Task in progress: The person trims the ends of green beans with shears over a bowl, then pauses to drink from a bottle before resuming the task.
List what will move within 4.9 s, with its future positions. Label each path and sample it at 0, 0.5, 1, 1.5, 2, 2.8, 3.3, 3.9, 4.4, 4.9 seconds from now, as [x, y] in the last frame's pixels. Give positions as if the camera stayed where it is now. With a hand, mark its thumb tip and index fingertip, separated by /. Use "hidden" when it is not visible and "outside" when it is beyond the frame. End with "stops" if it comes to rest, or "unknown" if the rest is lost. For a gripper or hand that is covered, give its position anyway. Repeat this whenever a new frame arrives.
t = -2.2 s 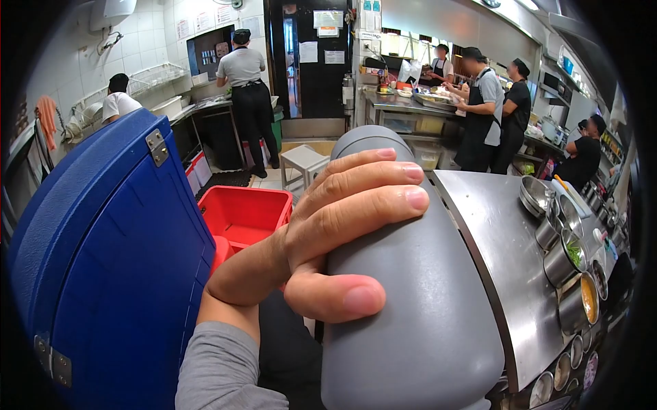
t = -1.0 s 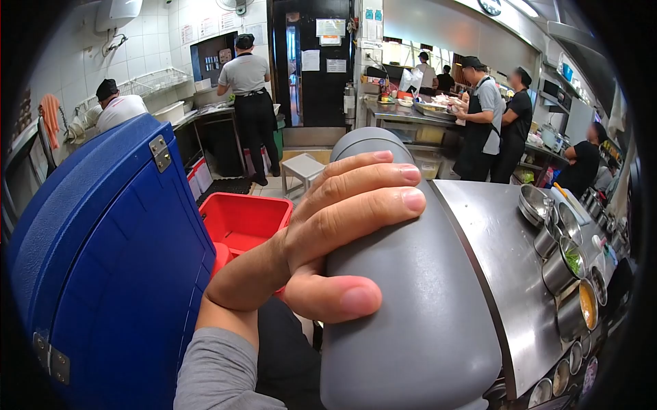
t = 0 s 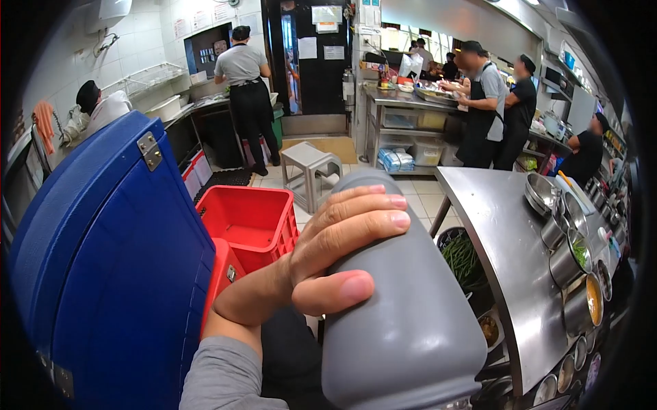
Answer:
gray water bottle: [395, 287] [388, 318] [390, 341] [396, 348] [401, 347] [418, 334] [450, 315] [476, 299] [486, 301] [484, 297]
gray bottle cap with loop: hidden [453, 328] [418, 336] [422, 343] [423, 343] [438, 325] [485, 306] hidden hidden hidden
left hand: [383, 279]/[379, 254] [382, 344]/[387, 290] [380, 365]/[392, 324] [386, 368]/[397, 331] [389, 367]/[398, 329] [407, 357]/[411, 321] [388, 328]/[391, 306] [332, 301]/[333, 294] [336, 303]/[337, 296] [347, 311]/[347, 303]
right hand: [463, 324]/[465, 302] [439, 356]/[464, 315] [405, 353]/[416, 325] [419, 346]/[426, 334] [423, 368]/[427, 330] [416, 343]/[450, 317] [477, 302]/[491, 301] [512, 310]/[514, 294] [505, 285]/[514, 281] [392, 307]/[394, 297]

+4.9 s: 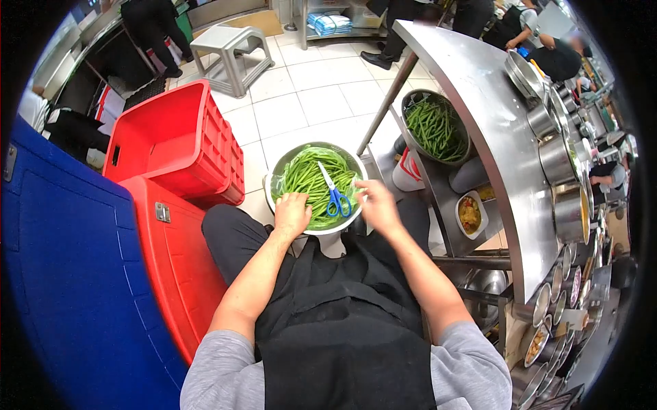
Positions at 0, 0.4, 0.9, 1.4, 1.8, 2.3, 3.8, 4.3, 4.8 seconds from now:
blue-handled shears: [333, 191] [326, 181] [332, 193] [347, 199] [338, 199] [335, 202] stops
left hand: [308, 207]/[305, 196] [299, 201]/[301, 198] [295, 202]/[297, 193] [300, 193]/[302, 184] [305, 193]/[307, 189] [304, 197]/[305, 193] [299, 193]/[300, 191] stops
right hand: [363, 194]/[363, 181] [331, 195]/[330, 177] [333, 201]/[337, 172] [343, 200]/[340, 191] [341, 206]/[334, 198] [337, 211]/[331, 202] [335, 215]/[328, 208] stops

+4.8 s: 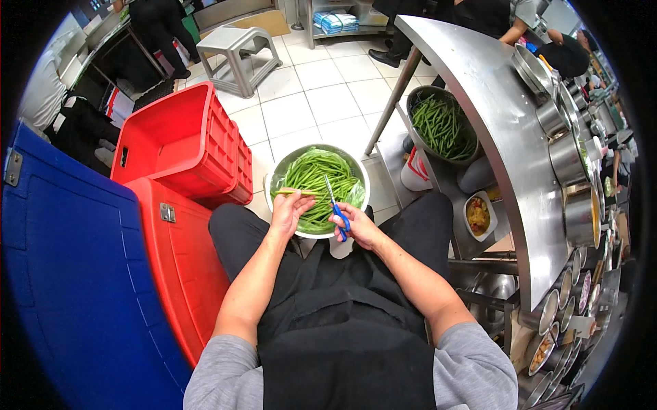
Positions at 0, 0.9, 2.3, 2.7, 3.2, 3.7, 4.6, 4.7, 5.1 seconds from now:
blue-handled shears: [336, 207] [348, 204] [342, 206] [334, 215] [337, 213] [337, 212] [340, 209] [343, 206] [348, 202]
left hand: [297, 190]/[298, 191] [319, 193]/[314, 191] [310, 195]/[308, 191] [303, 194]/[300, 190] [304, 195]/[302, 191] [310, 198]/[308, 194] [301, 188]/[303, 188] [307, 188]/[308, 188] [321, 196]/[318, 188]
right hand: [334, 217]/[332, 208] [344, 207]/[341, 202] [340, 215]/[337, 204] [337, 219]/[332, 213] [339, 218]/[333, 212] [339, 218]/[333, 209] [337, 217]/[335, 209] [341, 213]/[338, 206] [347, 208]/[344, 202]

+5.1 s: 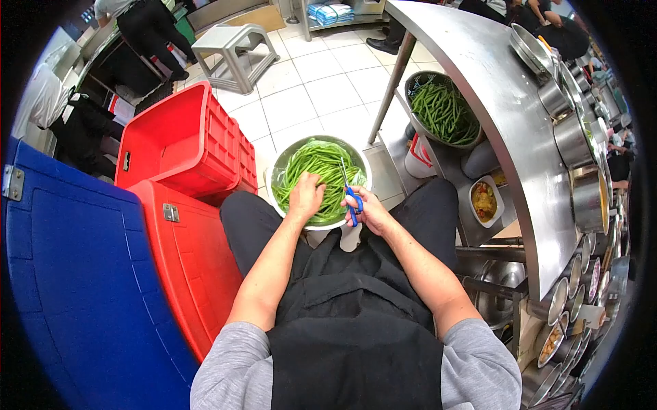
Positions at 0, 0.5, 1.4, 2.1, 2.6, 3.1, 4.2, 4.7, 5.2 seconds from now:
blue-handled shears: [349, 192] [340, 199] stops
green bean: hidden [310, 182] [290, 175] [302, 182] [302, 183] hidden hidden hidden hidden
left hand: [322, 187]/[319, 179] [320, 184]/[320, 178] [299, 171]/[301, 172] [308, 175]/[311, 175] [306, 175]/[310, 175] [315, 190]/[310, 183] [314, 185]/[306, 178] [322, 193]/[313, 188] [320, 193]/[311, 187]

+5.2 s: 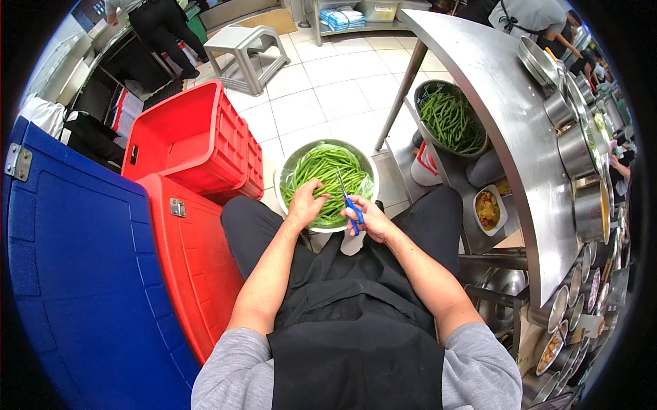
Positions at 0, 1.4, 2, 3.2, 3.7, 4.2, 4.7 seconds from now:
left hand: [328, 196]/[319, 190] [320, 176]/[317, 170] [321, 180]/[316, 172] [314, 190]/[310, 183] [318, 185]/[317, 180] [310, 178]/[310, 176] [324, 190]/[322, 182]

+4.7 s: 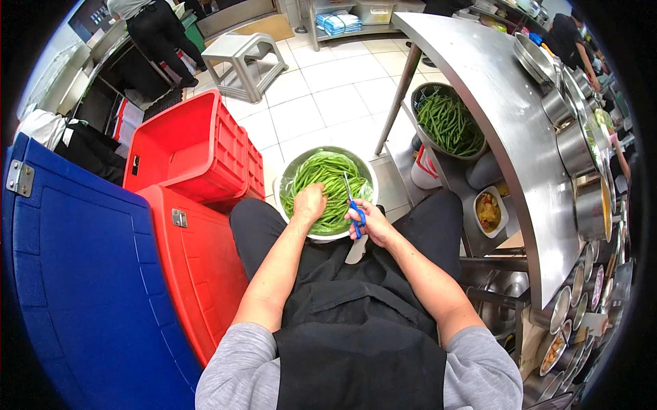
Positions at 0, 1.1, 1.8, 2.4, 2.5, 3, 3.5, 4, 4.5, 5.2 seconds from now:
blue-handled shears: [352, 204] [351, 204] [353, 206] [351, 206] [350, 206] [341, 215] [348, 207] [357, 202] [361, 199] [353, 205]
green bean: hidden hidden hidden hidden [313, 192] [308, 204] [309, 193] hidden hidden hidden
left hand: [323, 198]/[321, 189] [313, 204]/[316, 189] [311, 206]/[316, 190] [314, 201]/[317, 187] [316, 197]/[317, 188] [312, 194]/[310, 190] [313, 188]/[315, 188] [333, 199]/[331, 189] [329, 200]/[329, 189] [320, 212]/[324, 198]
right hand: [350, 211]/[348, 204] [351, 211]/[348, 204] [352, 213]/[349, 204] [349, 215]/[347, 206] [349, 215]/[346, 206] [343, 219]/[338, 215] [344, 217]/[343, 207] [355, 208]/[353, 202] [358, 205]/[357, 198] [351, 211]/[349, 202]

